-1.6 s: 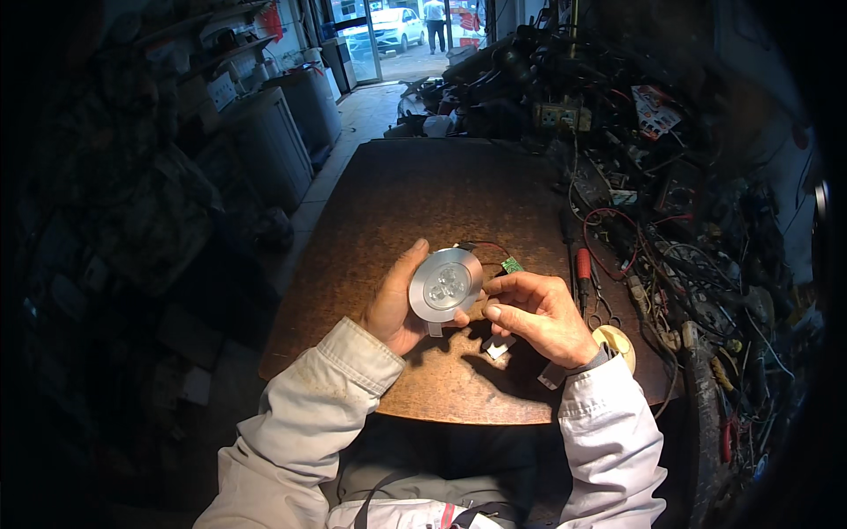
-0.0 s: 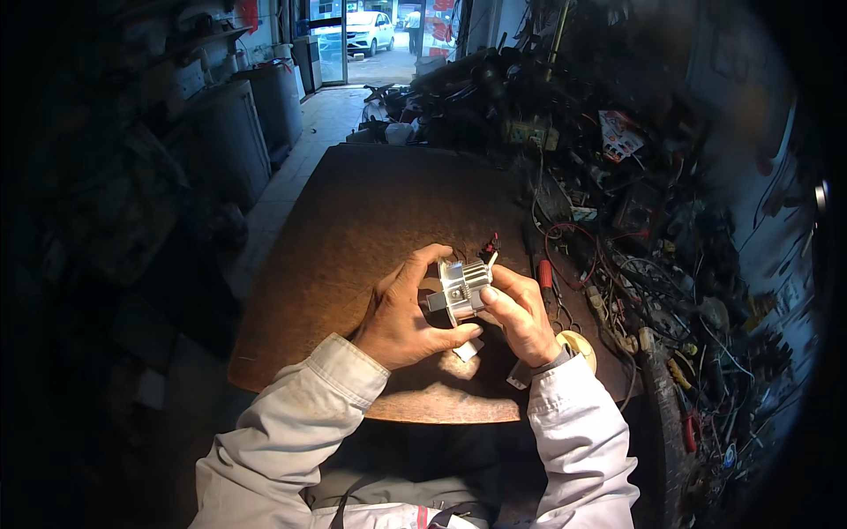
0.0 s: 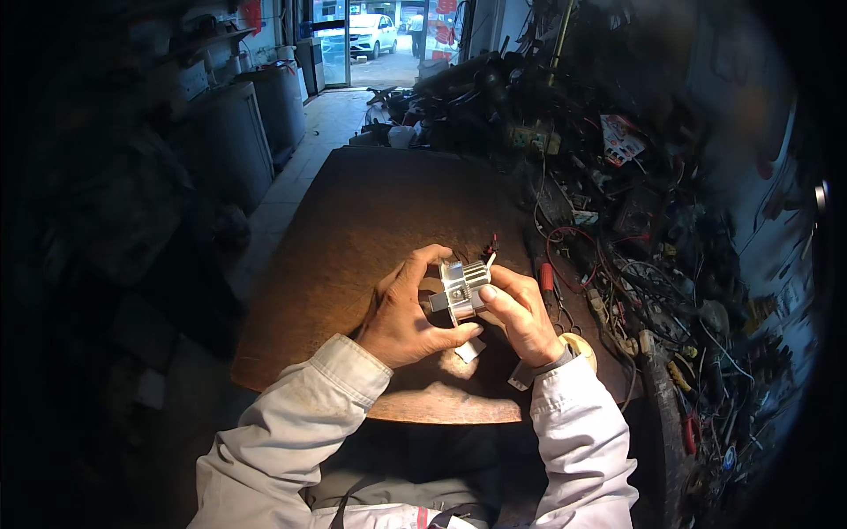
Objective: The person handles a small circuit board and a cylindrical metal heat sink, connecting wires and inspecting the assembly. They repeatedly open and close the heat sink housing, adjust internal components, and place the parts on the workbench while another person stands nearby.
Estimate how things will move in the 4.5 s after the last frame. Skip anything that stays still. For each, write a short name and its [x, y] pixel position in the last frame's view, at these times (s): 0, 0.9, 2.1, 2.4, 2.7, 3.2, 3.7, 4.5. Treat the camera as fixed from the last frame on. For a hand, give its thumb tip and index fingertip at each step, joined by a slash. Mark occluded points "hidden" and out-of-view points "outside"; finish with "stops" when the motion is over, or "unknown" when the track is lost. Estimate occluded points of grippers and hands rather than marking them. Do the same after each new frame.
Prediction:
finned cylindrical metal heat sink with LED board: [475, 284] hidden hidden hidden [438, 277] [430, 278] [438, 287] [435, 287]
round silver lamp housing with lens and clips: [450, 292] [443, 282] [447, 286] [447, 285] [424, 279] [419, 277] [430, 286] [425, 287]
small green circuit board with wires: [490, 250] [394, 239] [384, 250] [386, 248] hidden hidden hidden hidden
left hand: [473, 334]/[447, 250] [466, 319]/[439, 234] [457, 295]/[438, 241] [455, 295]/[436, 244] [439, 293]/[421, 238] [435, 292]/[424, 231] [439, 306]/[428, 240] [434, 297]/[419, 251]
right hand: [480, 284]/[464, 286] [448, 237]/[422, 265] [445, 284]/[444, 258] [440, 274]/[435, 267] [453, 233]/[434, 283] [410, 306]/[418, 274] [419, 311]/[423, 289] [413, 306]/[423, 287]

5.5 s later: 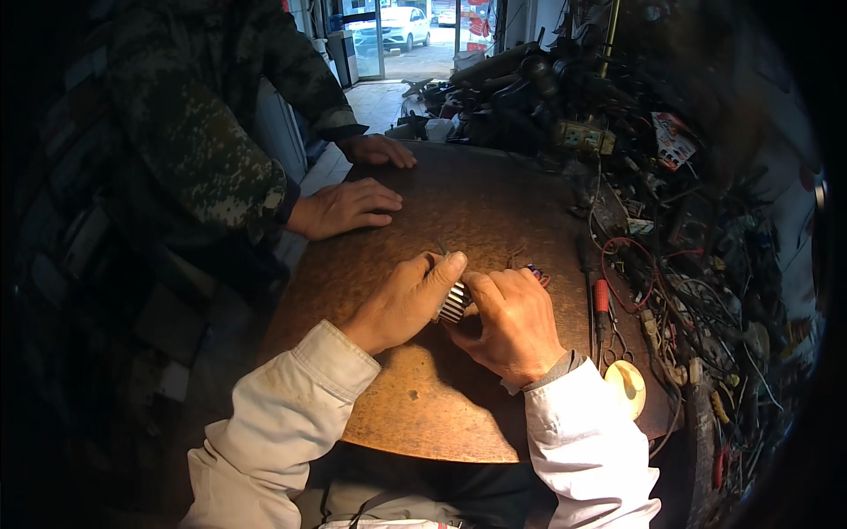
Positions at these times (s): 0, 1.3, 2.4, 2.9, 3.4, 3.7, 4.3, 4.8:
finned cylindrical metal heat sink with LED board: [454, 302] [477, 288] [485, 302] [492, 302] stops
round silver lamp housing with lens and clips: [437, 294] [450, 285] [468, 298] [466, 313] [475, 304] [468, 313] [471, 310] [468, 323]
left hand: [463, 257]/[453, 287] [453, 330]/[459, 237] [473, 273]/[477, 272] [460, 249]/[492, 298] [486, 345]/[481, 250] [486, 347]/[481, 277] [474, 350]/[472, 260] [476, 364]/[487, 280]
right hand: [457, 322]/[471, 290] [470, 292]/[466, 302] [493, 272]/[498, 297] [485, 290]/[508, 292] [494, 264]/[512, 286] [483, 276]/[502, 291] [483, 275]/[505, 294] [475, 284]/[503, 298]

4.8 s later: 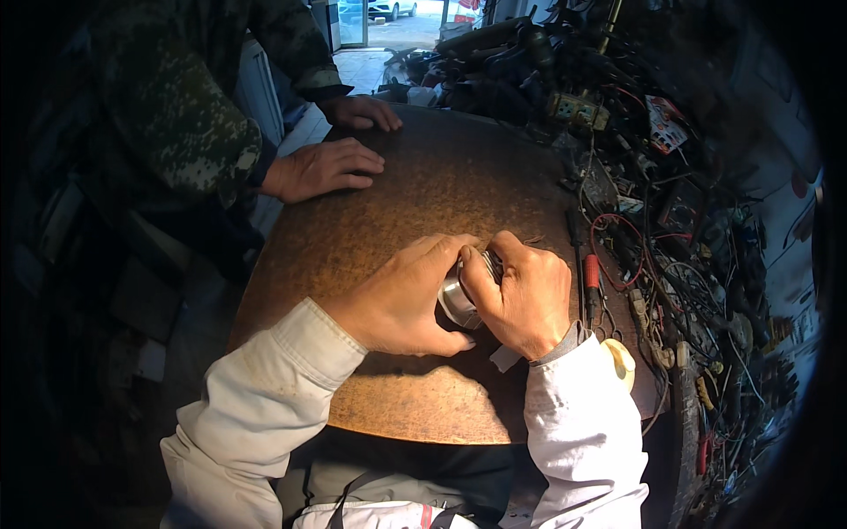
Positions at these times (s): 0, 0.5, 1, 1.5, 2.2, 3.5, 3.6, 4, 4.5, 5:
finned cylindrical metal heat sink with LED board: [486, 272] [488, 272] [482, 280] [486, 270] [470, 272] [457, 266] [457, 266] [455, 266] stops
round silver lamp housing with lens and clips: [459, 295] [457, 284] [451, 328] [444, 350] stops
left hand: [463, 339]/[477, 249] [442, 321]/[465, 240] [418, 304]/[453, 286] [418, 279]/[447, 263] [471, 289]/[470, 237] [463, 287]/[452, 234] [465, 287]/[453, 234] [465, 288]/[452, 232] [465, 287]/[452, 234] [458, 284]/[449, 231]
right hand: [465, 253]/[493, 269] [465, 253]/[496, 271] [457, 269]/[489, 281] [482, 234]/[496, 264] [496, 220]/[482, 265] [481, 235]/[455, 254] [481, 236]/[454, 255] [478, 236]/[454, 256] [478, 234]/[460, 262] [472, 235]/[453, 261]

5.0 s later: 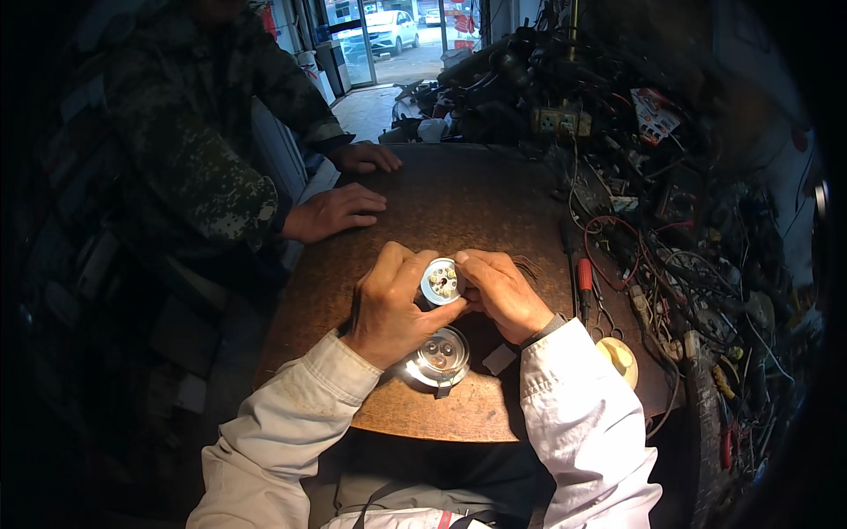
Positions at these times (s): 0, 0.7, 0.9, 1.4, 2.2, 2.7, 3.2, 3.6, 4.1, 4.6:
right hand: [458, 255]/[446, 280] [458, 252]/[444, 277] [458, 251]/[443, 276] [458, 252]/[444, 278] [461, 251]/[444, 285] [459, 250]/[446, 283] [467, 241]/[446, 270] [471, 236]/[445, 266] [468, 239]/[446, 267] [474, 234]/[455, 267]

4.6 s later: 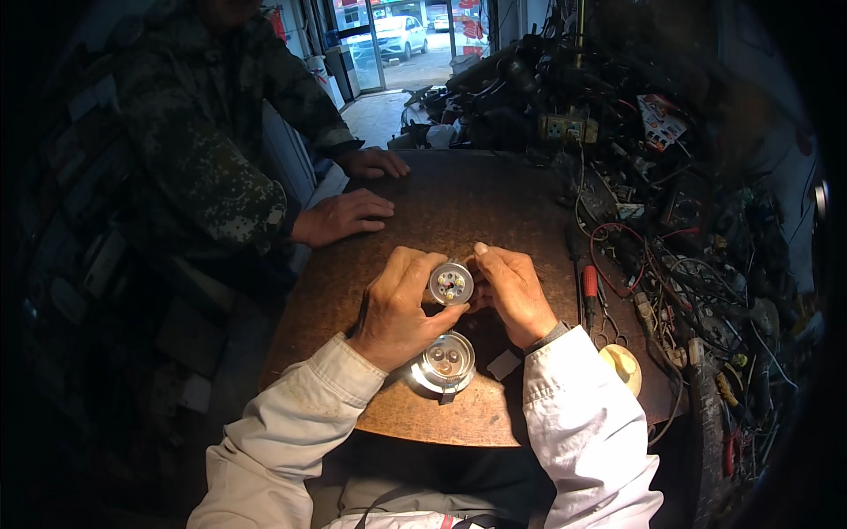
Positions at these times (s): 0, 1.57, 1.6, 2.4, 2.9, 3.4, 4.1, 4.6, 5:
finned cylindrical metal heat sink with LED board: [450, 284] [444, 274] [444, 274] [442, 273] [437, 267] [536, 186] [513, 509] [479, 502] [472, 497]
left hand: [456, 303]/[445, 259] [431, 273]/[432, 249] [432, 273]/[433, 248] [425, 270]/[429, 250] [425, 276]/[426, 239] [447, 288]/[428, 220] [483, 526]/[504, 471] [476, 521]/[491, 482] [473, 512]/[481, 477]
right hand: [480, 241]/[462, 273] [438, 290]/[446, 282] [438, 290]/[446, 282] [431, 291]/[449, 287] [440, 282]/[444, 277] [543, 220]/[548, 188] [514, 526]/[527, 508] [486, 516]/[484, 502] [488, 512]/[481, 499]

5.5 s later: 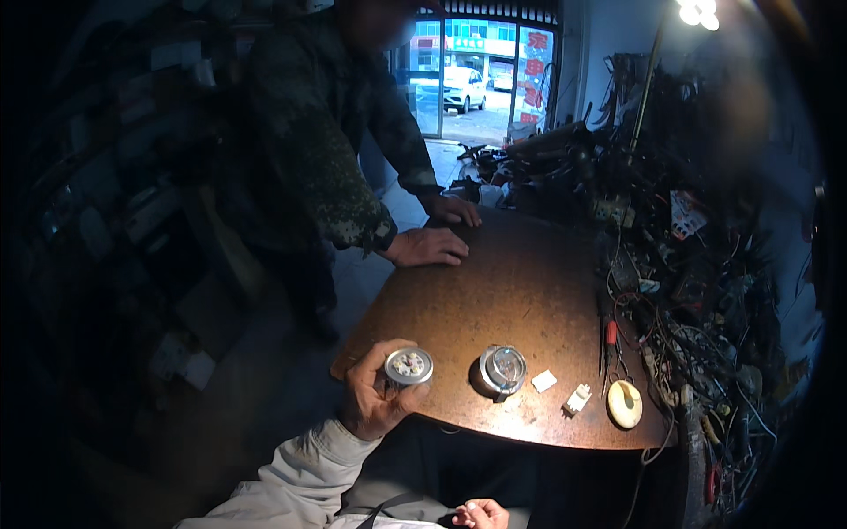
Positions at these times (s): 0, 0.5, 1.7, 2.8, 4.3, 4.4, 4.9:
finned cylindrical metal heat sink with LED board: [408, 369] [424, 351] [433, 349] [415, 359] [431, 357] [430, 356] [442, 360]
round silver lamp housing with lens and clips: [502, 369] [502, 369] [502, 369] [502, 369] [508, 330] [516, 327] [516, 327]
left hand: [428, 388]/[416, 353] [448, 362]/[433, 343] [450, 360]/[434, 338] [429, 380]/[420, 346] [445, 381]/[435, 337] [445, 381]/[433, 337] [459, 379]/[444, 340]
right hand: [462, 501]/[464, 509] [453, 494]/[454, 496] [446, 498]/[449, 493] [474, 497]/[478, 494] [497, 335]/[516, 300] [481, 347]/[492, 322] [462, 365]/[455, 356]

